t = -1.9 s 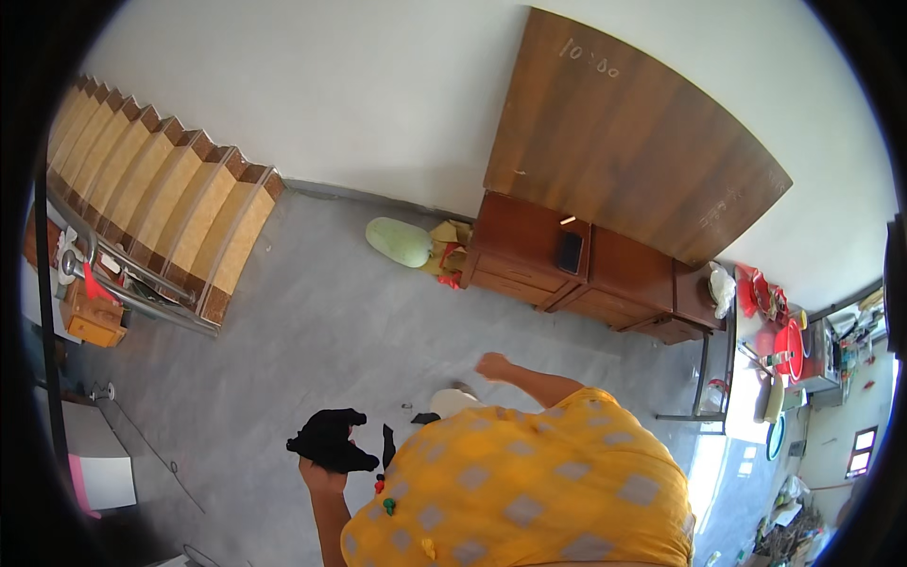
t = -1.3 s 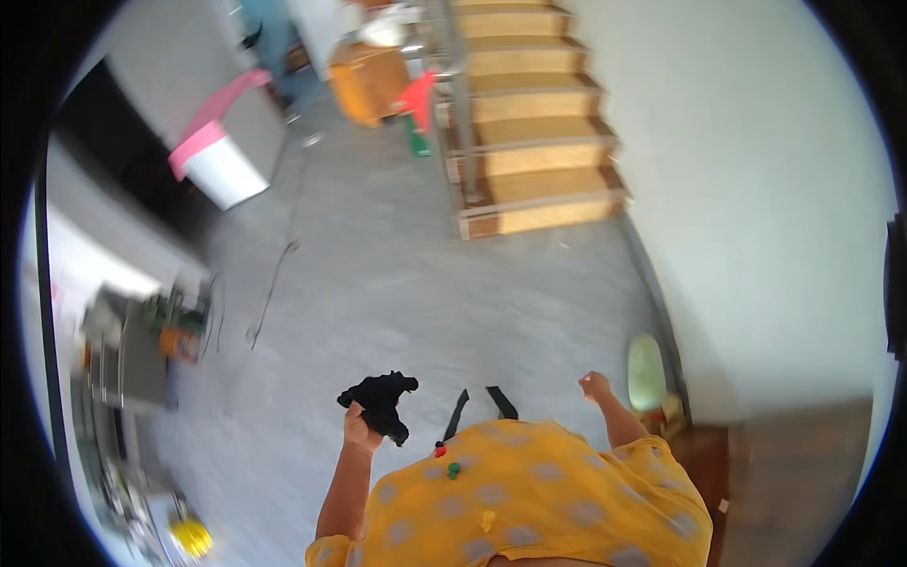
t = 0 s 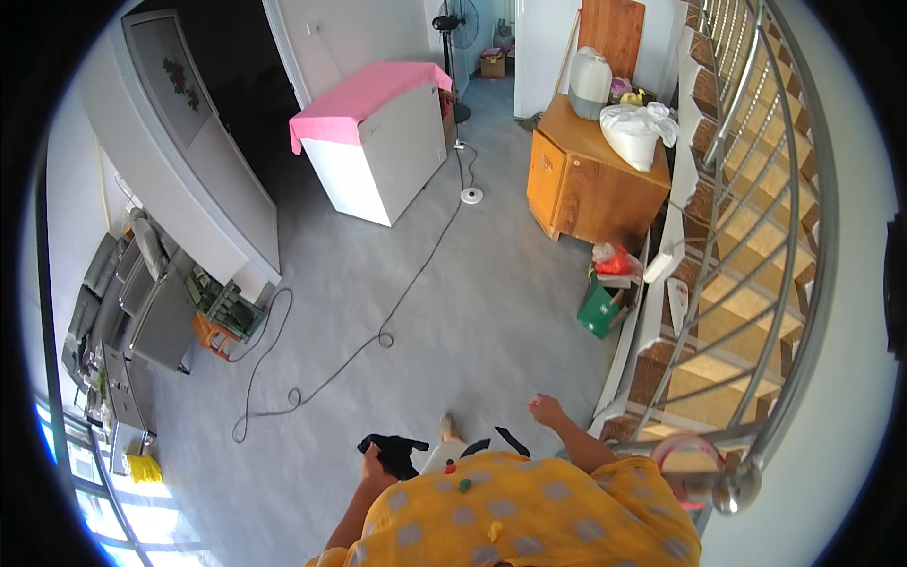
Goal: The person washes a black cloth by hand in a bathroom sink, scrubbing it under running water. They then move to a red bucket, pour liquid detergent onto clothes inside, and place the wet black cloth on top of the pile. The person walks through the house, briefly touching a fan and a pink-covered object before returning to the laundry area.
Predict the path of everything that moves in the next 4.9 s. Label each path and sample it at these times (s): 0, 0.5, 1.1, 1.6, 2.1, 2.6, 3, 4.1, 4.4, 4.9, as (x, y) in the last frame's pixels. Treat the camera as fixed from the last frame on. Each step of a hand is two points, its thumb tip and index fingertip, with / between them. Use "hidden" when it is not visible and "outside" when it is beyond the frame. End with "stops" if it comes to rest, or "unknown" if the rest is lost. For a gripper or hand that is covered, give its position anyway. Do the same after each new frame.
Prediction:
black cloth: (394, 452) (418, 279) (447, 193) (449, 145) (480, 112) (477, 101) (486, 82) (495, 62) (508, 58) (514, 60)
left hand: (373, 439)/(394, 439) (405, 263)/(423, 268) (435, 184)/(450, 185) (439, 138)/(451, 139) (474, 106)/(484, 110) (470, 96)/(478, 99) (480, 78)/(486, 81) (491, 60)/(495, 61) (505, 57)/(508, 57) (513, 58)/(515, 58)
right hand: (529, 406)/(530, 408) (569, 374)/(571, 374) (567, 258)/(568, 257) (531, 209)/(536, 212) (537, 165)/(540, 169) (525, 123)/(526, 128) (539, 124)/(541, 127) (537, 21)/(541, 15) stops

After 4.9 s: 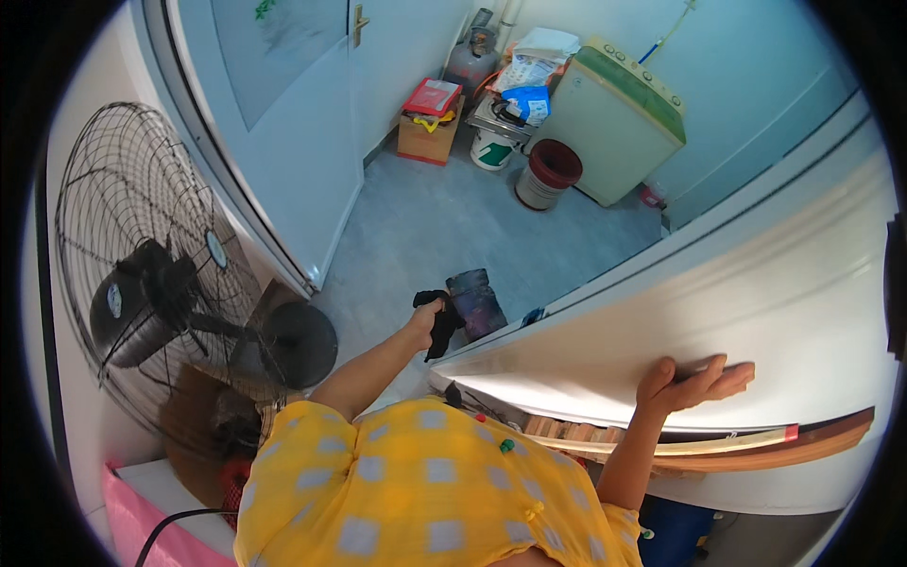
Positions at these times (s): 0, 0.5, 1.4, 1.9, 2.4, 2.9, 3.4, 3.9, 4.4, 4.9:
black cloth: (441, 319) (463, 297) (501, 316) (501, 330) (482, 333) (484, 327) (479, 279) (477, 221) (507, 212) (560, 217)
left hand: (441, 296)/(447, 304) (468, 278)/(476, 287) (508, 298)/(512, 311) (512, 317)/(512, 326) (494, 320)/(493, 330) (494, 316)/(495, 327) (492, 274)/(491, 286) (488, 210)/(489, 221) (518, 205)/(515, 212) (570, 214)/(567, 221)
right hand: (670, 364)/(726, 352) (653, 382)/(704, 369) (586, 445)/(616, 447) (538, 476)/(561, 483) (508, 482)/(524, 490) (499, 478)/(511, 486) (461, 468)/(465, 478) (429, 348)/(427, 357) (481, 315)/(481, 320) (485, 307)/(483, 315)

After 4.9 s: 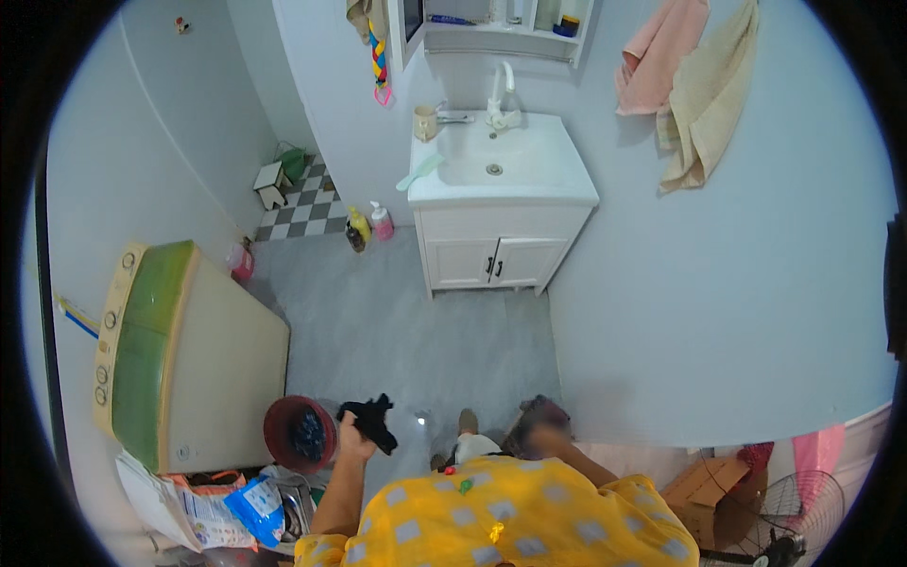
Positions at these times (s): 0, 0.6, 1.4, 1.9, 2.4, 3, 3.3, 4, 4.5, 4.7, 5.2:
black cloth: (371, 421) (401, 296) (423, 227) (421, 233) (420, 236) (429, 221) (464, 184) (495, 154) (477, 188) (502, 183) (494, 191)
left hand: (354, 404)/(370, 404) (391, 274)/(405, 278) (423, 211)/(426, 212) (425, 216)/(424, 218) (423, 219)/(422, 221) (434, 199)/(430, 207) (464, 162)/(464, 171) (485, 130)/(498, 135) (468, 169)/(482, 176) (476, 167)/(489, 169) (486, 170)/(493, 174)
right hand: (528, 442)/(531, 436) (527, 299)/(529, 297) (498, 186)/(503, 187) (481, 185)/(489, 183) (482, 188)/(490, 187) (476, 181)/(482, 183) (486, 155)/(487, 154) (507, 140)/(502, 144) (482, 161)/(483, 166) (477, 162)/(482, 165) (494, 163)/(497, 168)

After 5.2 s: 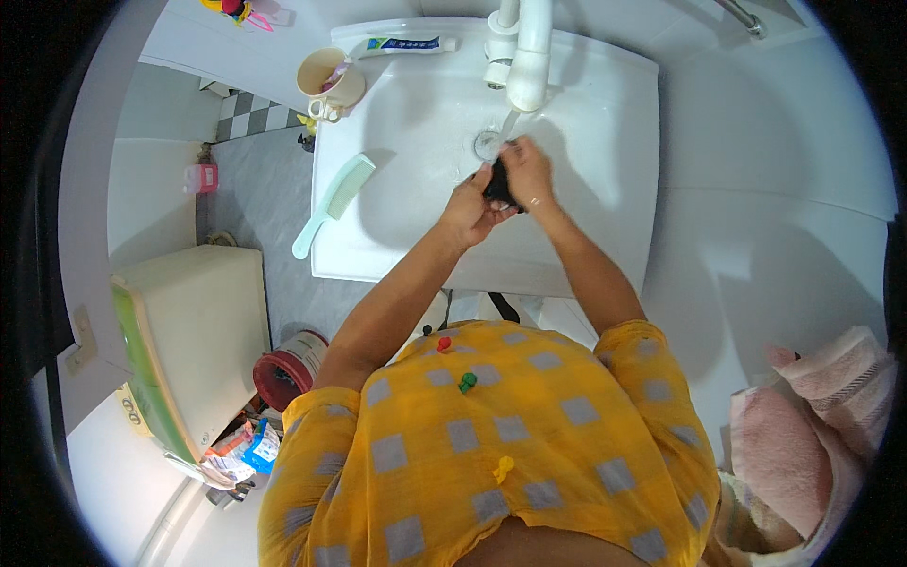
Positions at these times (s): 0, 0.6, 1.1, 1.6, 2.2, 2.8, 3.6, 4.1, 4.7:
black cloth: (500, 184) (492, 130) (421, 134) (431, 123) (536, 136) (435, 180) (498, 220) (498, 220) (486, 220)
left hand: (484, 167)/(501, 168) (357, 204)/(326, 182) stops
right hand: (507, 146)/(514, 150) (476, 133)/(500, 113) (409, 160)/(409, 134) (429, 132)/(414, 114) (535, 147)/(525, 127) (426, 209)/(426, 174) (485, 149)/(504, 146) (490, 152)/(508, 140) (476, 231)/(470, 212)

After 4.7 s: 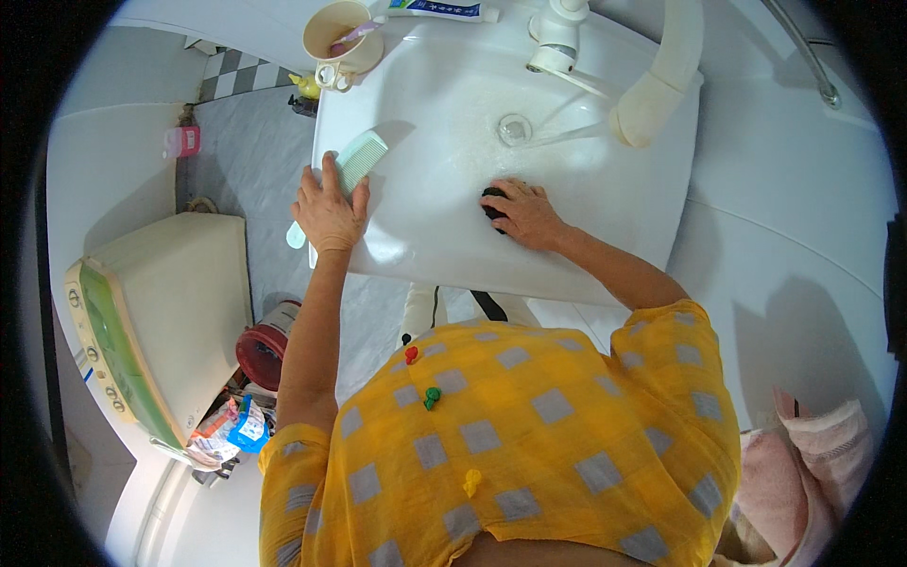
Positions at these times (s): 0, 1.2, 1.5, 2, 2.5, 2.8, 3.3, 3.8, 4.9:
black cloth: (502, 207) (534, 176) (559, 126) (550, 211) (542, 241) (545, 234) (527, 250) (369, 218) (465, 135)
mint green comb: (344, 176) (344, 176) (344, 176) (344, 176) (344, 176) (344, 176) (344, 178) (292, 219) (324, 205)
left hand: (363, 181)/(328, 155) (364, 180)/(328, 156) (360, 180)/(328, 153) (365, 180)/(330, 153) (364, 180)/(330, 153) (364, 180)/(331, 154) (366, 177)/(331, 155) (317, 220)/(288, 209) (338, 205)/(310, 194)
right hand: (493, 222)/(487, 200) (523, 186)/(524, 156) (551, 144)/(549, 117) (537, 225)/(531, 196) (538, 248)/(532, 230) (537, 243)/(534, 225) (519, 280)/(513, 242) (370, 260)/(353, 234) (468, 141)/(470, 119)

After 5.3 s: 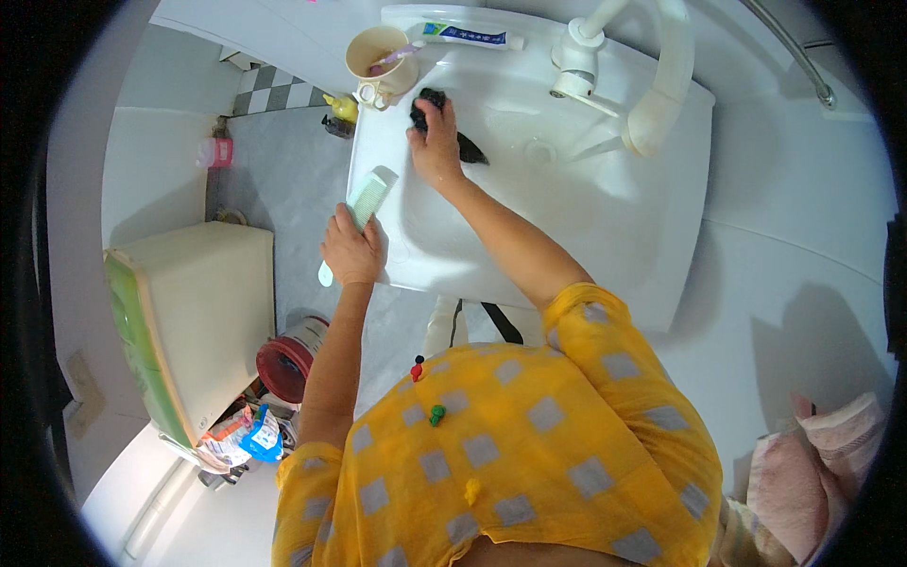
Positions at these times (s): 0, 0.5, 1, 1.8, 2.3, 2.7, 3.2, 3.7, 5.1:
black cloth: (435, 119) (499, 174) (642, 85) (641, 136) (583, 140) (575, 127) (547, 116) (474, 99) (421, 172)
right hand: (412, 133)/(421, 105) (501, 200)/(489, 187) (633, 103)/(625, 82) (627, 156)/(631, 136) (581, 147)/(585, 138) (587, 126)/(599, 128) (524, 113)/(553, 115) (466, 111)/(480, 96) (421, 191)/(420, 172)

